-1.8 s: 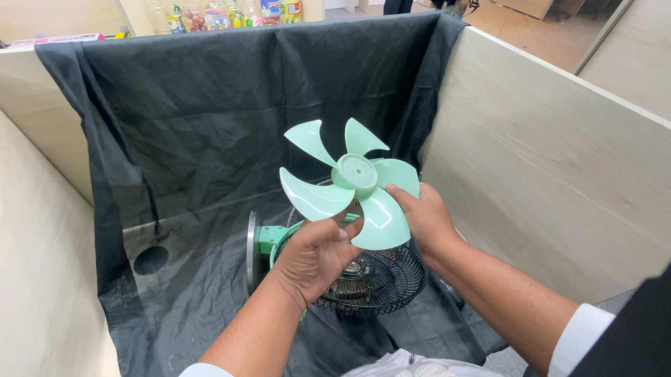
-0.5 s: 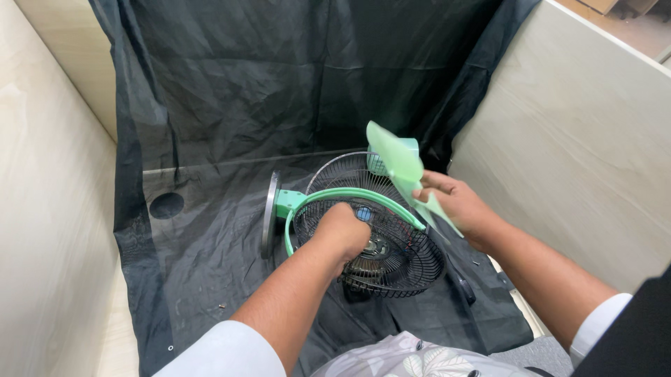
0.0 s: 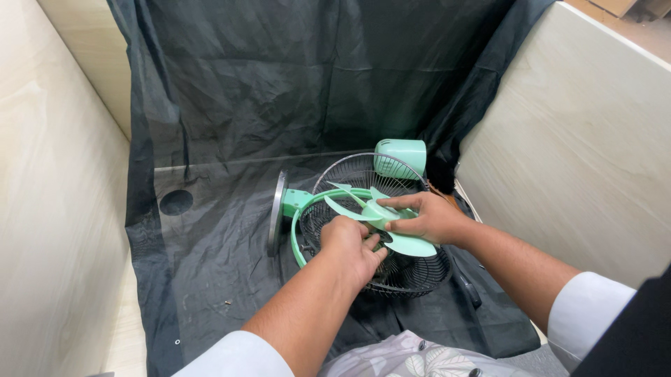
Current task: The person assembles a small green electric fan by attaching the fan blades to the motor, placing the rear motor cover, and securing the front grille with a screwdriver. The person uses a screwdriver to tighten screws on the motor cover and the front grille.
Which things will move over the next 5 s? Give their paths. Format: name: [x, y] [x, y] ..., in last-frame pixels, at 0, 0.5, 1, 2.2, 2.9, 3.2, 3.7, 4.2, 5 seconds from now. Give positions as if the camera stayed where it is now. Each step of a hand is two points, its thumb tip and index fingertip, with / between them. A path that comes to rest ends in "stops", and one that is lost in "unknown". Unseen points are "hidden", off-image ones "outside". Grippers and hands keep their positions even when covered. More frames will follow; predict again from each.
green fan blade: [377, 215] [374, 217] [371, 217] [373, 225] [374, 226] [371, 227] [371, 225] [360, 198] [306, 195]
fan body with motor, rear grille and stand: [369, 254] [371, 254] [368, 252] [366, 247] [369, 247] [369, 247] [368, 242] [361, 218] [326, 211]
left hand: [362, 225]/[370, 216] [314, 187]/[338, 193] [329, 193]/[328, 202] [364, 258]/[337, 228] [374, 293]/[371, 224] [364, 281]/[374, 234] [357, 283]/[381, 242] [350, 266]/[388, 222] [232, 205]/[235, 190]
right hand: [391, 229]/[382, 205] [386, 230]/[379, 209] [384, 231]/[377, 209] [383, 237]/[372, 216] [385, 238]/[386, 223] [385, 240]/[381, 226] [448, 226]/[448, 233] [441, 192]/[409, 197] [396, 148]/[369, 151]

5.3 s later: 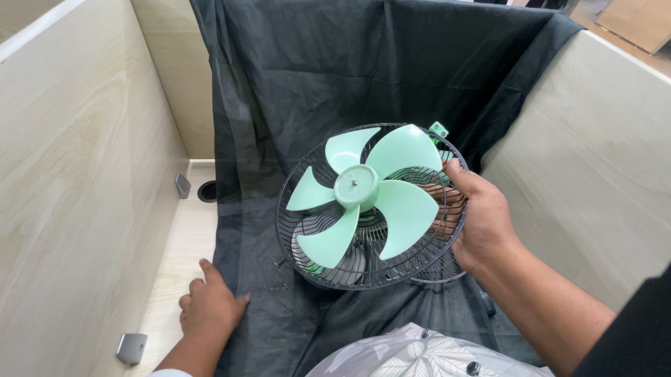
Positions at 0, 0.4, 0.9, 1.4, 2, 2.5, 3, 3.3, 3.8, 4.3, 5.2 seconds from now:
green fan blade: [356, 186] [402, 155] [423, 129] [432, 117] [445, 109] [434, 150] [404, 194] [378, 200] [321, 239] [274, 262] [304, 271]
fan body with motor, rear grille and stand: [369, 212] [409, 190] [426, 167] [433, 160] [448, 154] [451, 181] [426, 202] [397, 205] [352, 219] [322, 230] [315, 255]
black cloth sheet: [335, 120] [327, 135] [320, 152] [322, 147] [340, 155] stops
left hand: [245, 292]/[200, 262] [198, 302]/[186, 277] [189, 310]/[177, 306] [209, 298]/[197, 300] [296, 153]/[298, 153] [507, 248]/[425, 149] [437, 263]/[412, 201] [424, 268]/[403, 208] [330, 259]/[334, 229] [286, 271]/[293, 245] [267, 295]/[286, 291]
right hand: [457, 165]/[430, 168] [503, 153]/[468, 149] [529, 133]/[490, 119] [544, 121]/[502, 104] [574, 115]/[526, 98] [547, 128]/[513, 124] [414, 185]/[460, 143] [367, 209]/[412, 148] [313, 261]/[322, 189] [417, 221]/[437, 203] [408, 217]/[414, 205]

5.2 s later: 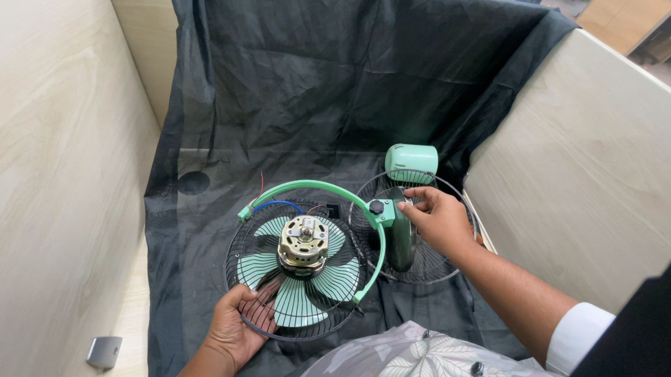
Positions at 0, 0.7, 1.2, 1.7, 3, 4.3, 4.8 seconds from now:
green fan blade: [299, 270] [291, 274] [287, 298] stops
fan body with motor, rear grille and stand: [304, 246] [292, 248] [288, 246] [278, 241] [304, 254] [276, 291] [276, 291]
green motor cover: [411, 163] [411, 163] [411, 163] [405, 160] [358, 143] [303, 254] [295, 259]
left hand: [253, 289]/[273, 283] [252, 275]/[249, 302] [262, 282]/[218, 290] [283, 254]/[246, 221] [310, 251]/[281, 217] [317, 285]/[285, 236] [316, 288]/[279, 239]
right hand: [400, 207]/[406, 195] [389, 201]/[395, 188] [389, 189]/[390, 188] [422, 157]/[447, 143] [400, 150]/[375, 150] [316, 265]/[323, 218] [315, 277]/[312, 220]

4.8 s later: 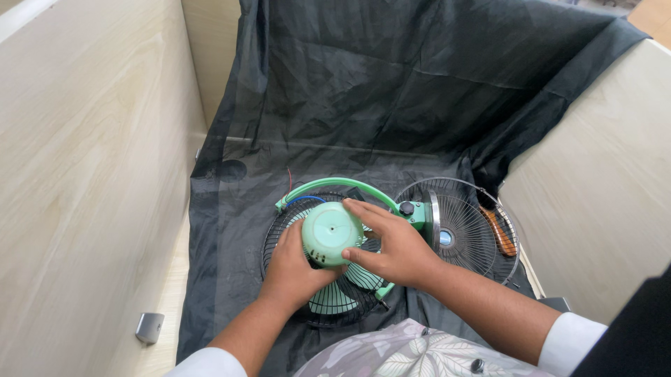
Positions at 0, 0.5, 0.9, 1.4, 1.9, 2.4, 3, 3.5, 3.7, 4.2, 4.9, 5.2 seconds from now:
green motor cover: [332, 234] [263, 203] [250, 208] [243, 208] [284, 198] [316, 198] [318, 210] [326, 238] [330, 242] stops
left hand: [345, 267]/[314, 217] [268, 206]/[264, 197] [238, 199]/[240, 222] [227, 200]/[246, 219] [294, 202]/[243, 191] [331, 215]/[279, 165] [334, 236]/[289, 175] [336, 272]/[307, 203] [338, 281]/[312, 213] stops
right hand: [346, 255]/[347, 202] [363, 213]/[372, 190] [338, 208]/[337, 199] [317, 216]/[322, 200] [323, 219]/[321, 202] [334, 219]/[331, 215] [337, 228]/[327, 220] [369, 213]/[358, 201] [344, 220]/[336, 201] [343, 228]/[337, 209] stops

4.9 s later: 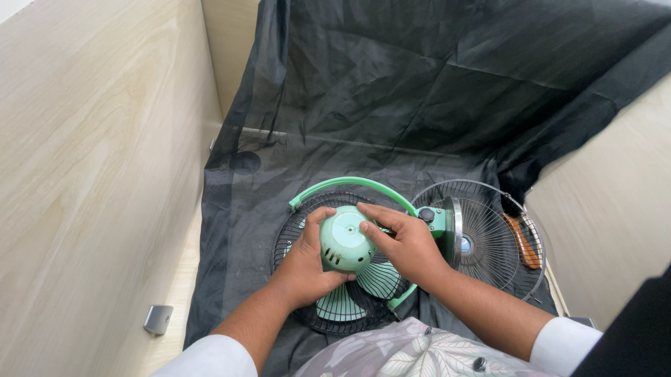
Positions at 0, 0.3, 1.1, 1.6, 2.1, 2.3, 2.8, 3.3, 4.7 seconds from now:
small metal screw: hidden hidden hidden hidden [541, 301] [541, 301] [541, 301] [535, 300] [414, 209]
left hand: [354, 278]/[332, 210] [355, 279]/[333, 210] [355, 278]/[333, 210] [342, 231]/[327, 213] [345, 225]/[319, 202] [342, 226]/[323, 199] [343, 223]/[341, 218] [340, 220]/[334, 211] [351, 229]/[335, 213]
right hand: [363, 228]/[358, 208] [363, 226]/[360, 206] [363, 224]/[360, 204] [363, 224]/[361, 204] [451, 215]/[450, 198] [571, 246]/[571, 241] [538, 300]/[538, 294] [524, 297]/[526, 287] [404, 203]/[401, 196]

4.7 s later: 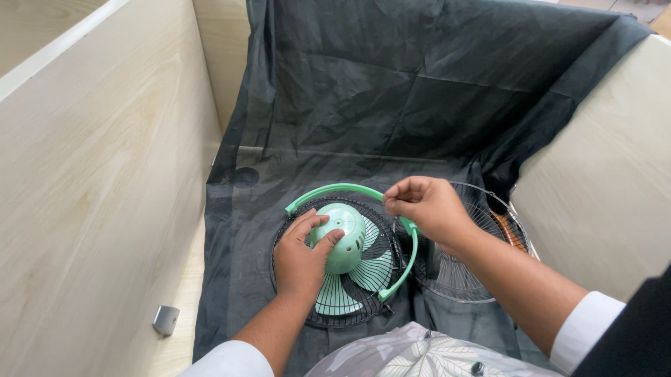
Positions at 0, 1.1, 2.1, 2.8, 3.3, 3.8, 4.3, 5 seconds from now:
black-handled screwdriver: hidden hidden hidden hidden hidden hidden [526, 328] [574, 271]
small metal screw: [384, 200] [330, 219] [325, 224] [335, 220] hidden hidden hidden hidden
left hand: [340, 233]/[325, 220] [345, 240]/[328, 223] [344, 238]/[328, 224] [345, 233]/[332, 222] [340, 232]/[337, 228] [341, 230]/[341, 224] [349, 226]/[341, 225] [341, 227]/[329, 221]
right hand: [389, 206]/[387, 200] [339, 228]/[340, 216] [341, 231]/[338, 223] [350, 217]/[351, 213] [464, 247]/[465, 244] [527, 295]/[534, 299] [524, 312]/[531, 302] [567, 278]/[590, 279]

